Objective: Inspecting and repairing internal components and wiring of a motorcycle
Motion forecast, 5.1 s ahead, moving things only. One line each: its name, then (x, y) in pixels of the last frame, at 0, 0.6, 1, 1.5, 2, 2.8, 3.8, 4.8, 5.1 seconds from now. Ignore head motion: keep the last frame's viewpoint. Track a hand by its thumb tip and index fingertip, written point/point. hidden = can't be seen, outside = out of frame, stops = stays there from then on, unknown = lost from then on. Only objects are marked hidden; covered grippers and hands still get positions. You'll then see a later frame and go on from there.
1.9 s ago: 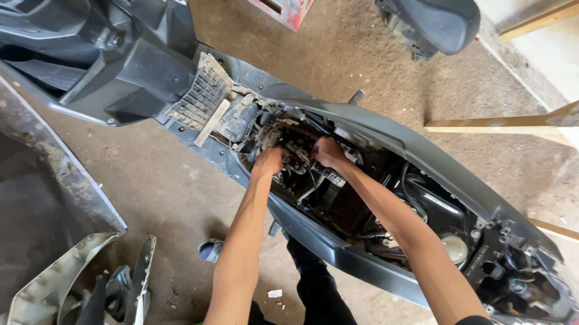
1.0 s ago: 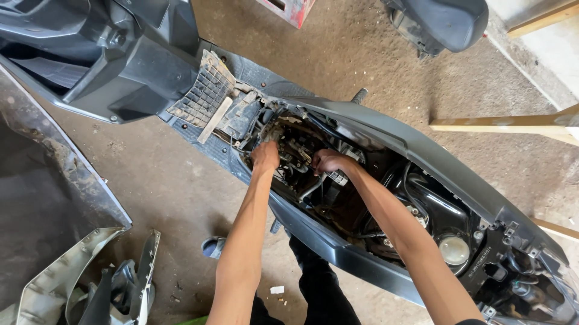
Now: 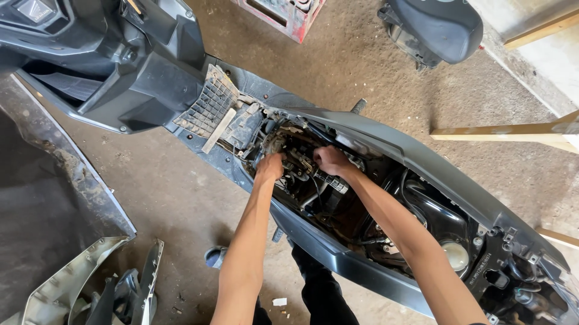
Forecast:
left hand: (280, 168)/(284, 160) (279, 174)/(278, 172) (274, 169)/(276, 169) (277, 175)/(278, 175) (265, 159)/(267, 153) (284, 176)/(286, 172) (287, 173)/(289, 174) (292, 180)/(291, 174) (289, 178)/(291, 172)
right hand: (317, 163)/(313, 162) (321, 161)/(311, 150) (324, 162)/(316, 151) (326, 163)/(316, 153) (325, 162)/(315, 154) (322, 163)/(314, 154) (308, 184)/(307, 174) (324, 171)/(321, 165) (320, 165)/(321, 161)

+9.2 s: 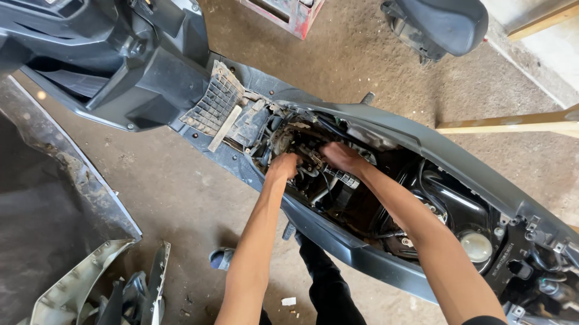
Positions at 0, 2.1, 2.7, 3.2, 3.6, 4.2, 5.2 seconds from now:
ignition key with tan keychain: outside outside outside outside outside outside (160, 18)
left hand: (295, 170)/(300, 163) (298, 170)/(304, 163) (297, 169)/(302, 163) (298, 168)/(302, 162) (297, 168)/(300, 160) (298, 165)/(302, 157) (165, 144)/(133, 114)
right hand: (329, 166)/(327, 163) (329, 153)/(322, 156) (326, 165)/(328, 170) (329, 163)/(327, 161) (327, 148)/(323, 150) (338, 155)/(332, 155) (246, 100)/(250, 96)

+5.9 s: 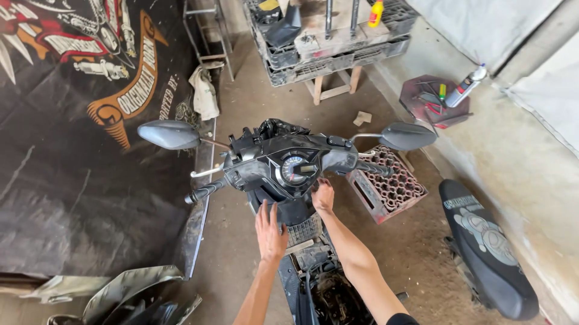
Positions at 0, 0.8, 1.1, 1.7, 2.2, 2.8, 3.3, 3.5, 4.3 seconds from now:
left hand: (282, 225)/(275, 204) (293, 229)/(284, 208) (256, 213)/(246, 190) (238, 205)/(225, 182) (226, 198)/(224, 190) (224, 192)/(224, 187) (222, 193)/(222, 183) (223, 195)/(223, 182) (248, 208)/(237, 188)
right hand: (312, 186)/(316, 180) (320, 186)/(322, 185) (351, 187)/(366, 171) (356, 190)/(371, 173) (357, 192)/(367, 172) (354, 191)/(366, 171) (344, 188)/(351, 185) (324, 192)/(324, 194) (322, 188)/(324, 188)

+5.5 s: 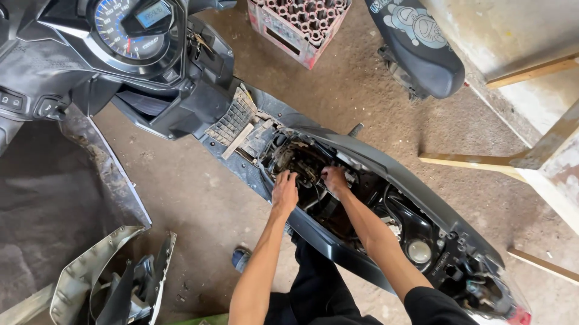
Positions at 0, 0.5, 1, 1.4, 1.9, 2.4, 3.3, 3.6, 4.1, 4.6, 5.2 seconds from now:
left hand: (295, 188)/(295, 175) (296, 187)/(299, 175) (297, 188)/(300, 177) (297, 188)/(300, 177) (297, 186)/(301, 176) (298, 185)/(301, 175) (303, 180)/(303, 168) (303, 180)/(304, 168) (304, 179)/(305, 170) stops

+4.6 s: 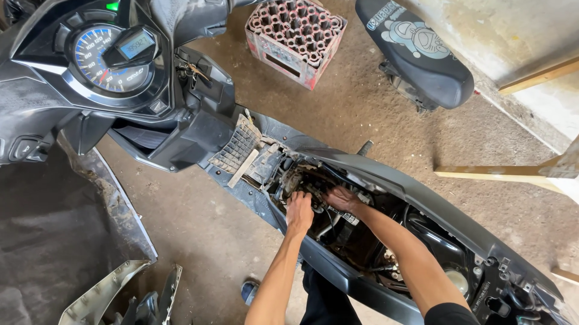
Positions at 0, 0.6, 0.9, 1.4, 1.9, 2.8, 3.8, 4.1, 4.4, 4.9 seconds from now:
left hand: (307, 207)/(309, 197) (306, 208)/(311, 200) (307, 208)/(311, 200) (307, 210)/(311, 200) (306, 207)/(310, 199) (139, 154)/(105, 128) (186, 165)/(177, 148) (239, 185)/(236, 170) (277, 210)/(276, 200) (290, 214)/(292, 204)
right hand: (330, 196)/(327, 196) (329, 207)/(329, 210) (329, 203)/(330, 208) (327, 199)/(330, 208) (322, 205)/(325, 210) (198, 79)/(200, 76) (216, 101)/(223, 99) (293, 143)/(297, 146) (324, 188)/(326, 187) (327, 213)/(327, 212)

